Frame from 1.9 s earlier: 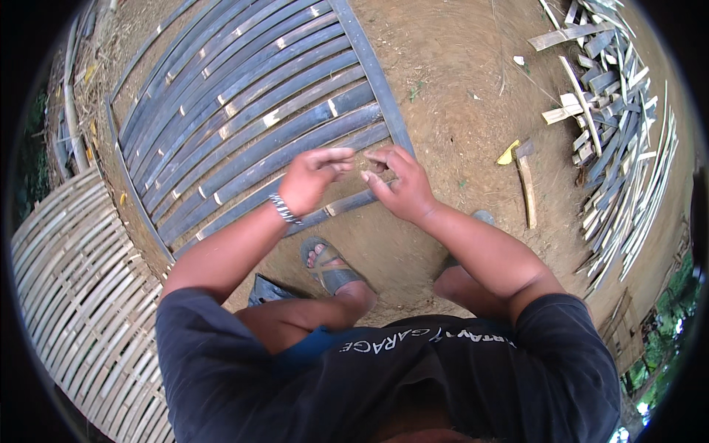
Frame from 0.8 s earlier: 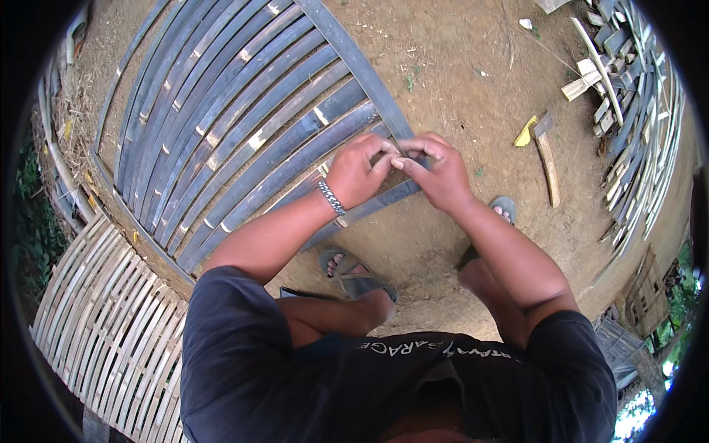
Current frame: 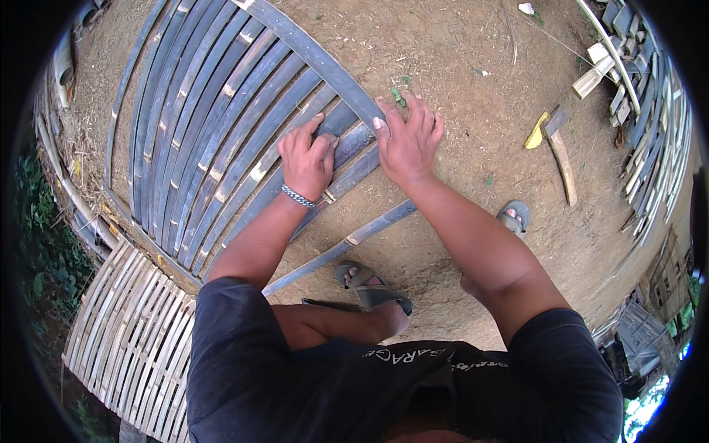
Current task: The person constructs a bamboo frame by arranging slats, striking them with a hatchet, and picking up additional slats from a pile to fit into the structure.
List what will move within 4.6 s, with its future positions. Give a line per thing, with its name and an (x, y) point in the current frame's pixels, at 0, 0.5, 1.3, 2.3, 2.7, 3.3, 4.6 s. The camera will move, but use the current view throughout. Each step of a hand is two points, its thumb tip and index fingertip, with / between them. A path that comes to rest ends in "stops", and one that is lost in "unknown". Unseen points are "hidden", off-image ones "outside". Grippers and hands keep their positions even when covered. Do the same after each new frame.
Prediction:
wide dark bamboo slat: (273, 188) (263, 200) (277, 181) (278, 176) (277, 178) (273, 186) (273, 186)
left hand: (330, 145)/(330, 139) (318, 149)/(315, 146) (281, 191)/(280, 186) (284, 187)/(283, 183) (284, 187)/(283, 184) (349, 102)/(346, 95) (357, 103)/(356, 102)
right hand: (380, 125)/(385, 102) (361, 119)/(375, 97) (366, 116)/(382, 93) (364, 116)/(379, 94) (365, 119)/(380, 95) (366, 124)/(377, 99) (408, 120)/(434, 92)

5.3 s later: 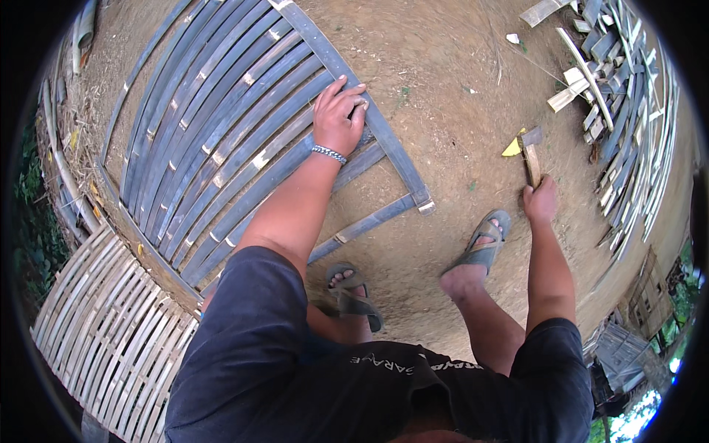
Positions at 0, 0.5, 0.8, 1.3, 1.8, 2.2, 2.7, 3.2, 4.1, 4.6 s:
hatchet with wooden handle: (533, 164) (471, 151) (438, 146) (413, 132) (413, 124) (414, 111) (409, 109) (456, 127) (401, 123) (438, 130)
yellow leaf: (513, 146) (494, 146) stops
left hand: (362, 105)/(362, 103) (363, 103)/(362, 102) (364, 103)/(363, 101) (364, 105)/(365, 102) (365, 106)/(367, 104) (368, 106)/(359, 83) (380, 135)/(341, 71) stops
right hand: (531, 188)/(542, 177) (466, 179)/(467, 164) (427, 178)/(430, 169) (419, 160)/(425, 137) (423, 162)/(428, 139) (398, 153)/(423, 132) (406, 152)/(423, 125) (430, 150)/(438, 124) (422, 153)/(428, 136) (421, 150)/(431, 135)

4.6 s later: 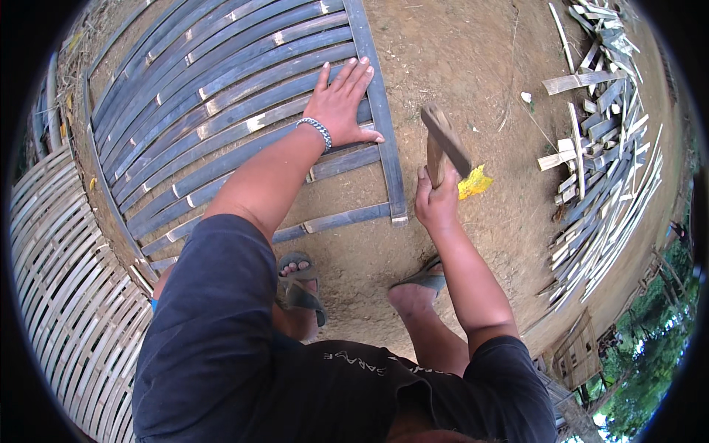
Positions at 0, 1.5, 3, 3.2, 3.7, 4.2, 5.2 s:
hatchet with wooden handle: (439, 153) (494, 157) (493, 157) (477, 158) (449, 166) (434, 170) (434, 172)
right hand: (415, 165)/(428, 155) (482, 175)/(487, 166) (474, 175)/(474, 176) (460, 180)/(471, 175) (430, 188)/(447, 182) (416, 196)/(429, 185) (418, 199)/(433, 185)

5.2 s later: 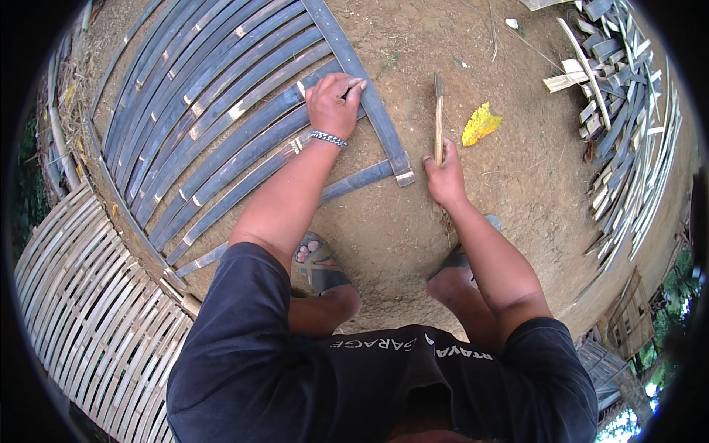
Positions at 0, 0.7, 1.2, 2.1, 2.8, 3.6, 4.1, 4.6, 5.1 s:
hatchet with wooden handle: (439, 124) (402, 116) (399, 108) (409, 107) (411, 93) (428, 98) (468, 92) (477, 92) (474, 87)
right hand: (427, 156)/(442, 139) (408, 148)/(415, 124) (411, 146)/(418, 124) (426, 143)/(423, 114) (433, 128)/(433, 107) (427, 127)/(436, 113) (461, 121)/(468, 119) (467, 106)/(470, 114) (462, 99)/(463, 104)

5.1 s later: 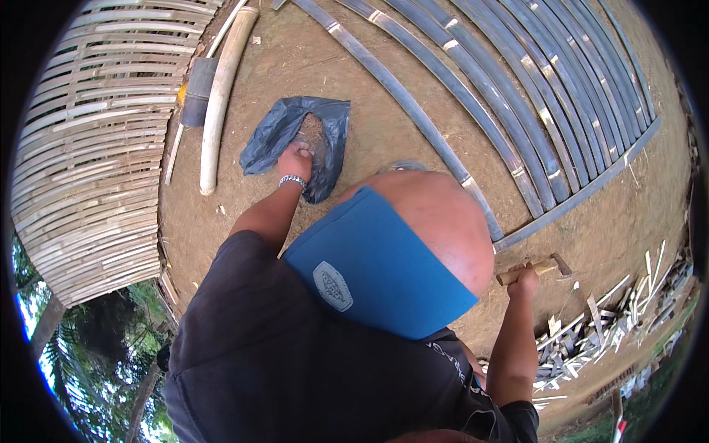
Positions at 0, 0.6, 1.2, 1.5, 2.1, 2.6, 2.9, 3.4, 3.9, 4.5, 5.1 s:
hatchet with wooden handle: (538, 269) (537, 269) (531, 265) (536, 249) (549, 229) (544, 230) (549, 232) (552, 231) (548, 227) (547, 221) (550, 220)
narrow dark bamboo slat: (454, 84) (454, 84) (454, 84) (454, 84) (453, 104) (457, 108) (455, 104) (461, 106) (475, 113) (490, 119) (501, 127)
left hand: (310, 153)/(306, 150) (303, 155)/(302, 155) (286, 149)/(285, 145) (390, 123)/(389, 118) (471, 136)/(478, 136) (471, 134)/(478, 133) (473, 142)/(478, 141) (474, 141)/(480, 140) (475, 138)/(481, 137) (477, 131)/(484, 130) (480, 133)/(485, 131)
right hand: (529, 262)/(524, 262) (527, 261)/(523, 262) (518, 255)/(513, 258) (519, 241)/(519, 249) (530, 218)/(527, 230) (529, 213)/(527, 231) (530, 218)/(528, 225) (533, 217)/(531, 227) (526, 214)/(522, 227) (527, 213)/(524, 222) (530, 214)/(529, 223)

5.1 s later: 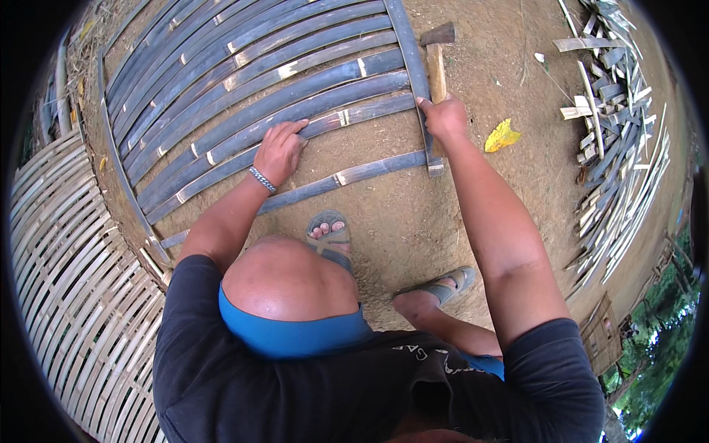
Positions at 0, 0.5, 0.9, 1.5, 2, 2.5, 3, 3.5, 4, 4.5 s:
hatchet with wooden handle: (436, 73) (469, 114) (464, 171) (445, 155) (440, 140) (446, 133) (459, 126) (442, 131) stops
narrow dark bamboo slat: (279, 141) (230, 167) stops
left hand: (301, 144)/(297, 141) (350, 131)/(348, 126) (420, 99)/(415, 95) (418, 100)/(414, 97) (421, 100)/(417, 99) (420, 101)/(417, 100) (415, 103)/(415, 91) (378, 118)/(377, 97) stops
right hand: (418, 100)/(434, 101) (445, 136)/(452, 141) (438, 196)/(443, 198) (435, 185)/(443, 176) (436, 170)/(445, 159) (441, 165)/(454, 150) (449, 157)/(459, 146) (433, 163)/(441, 153) stops

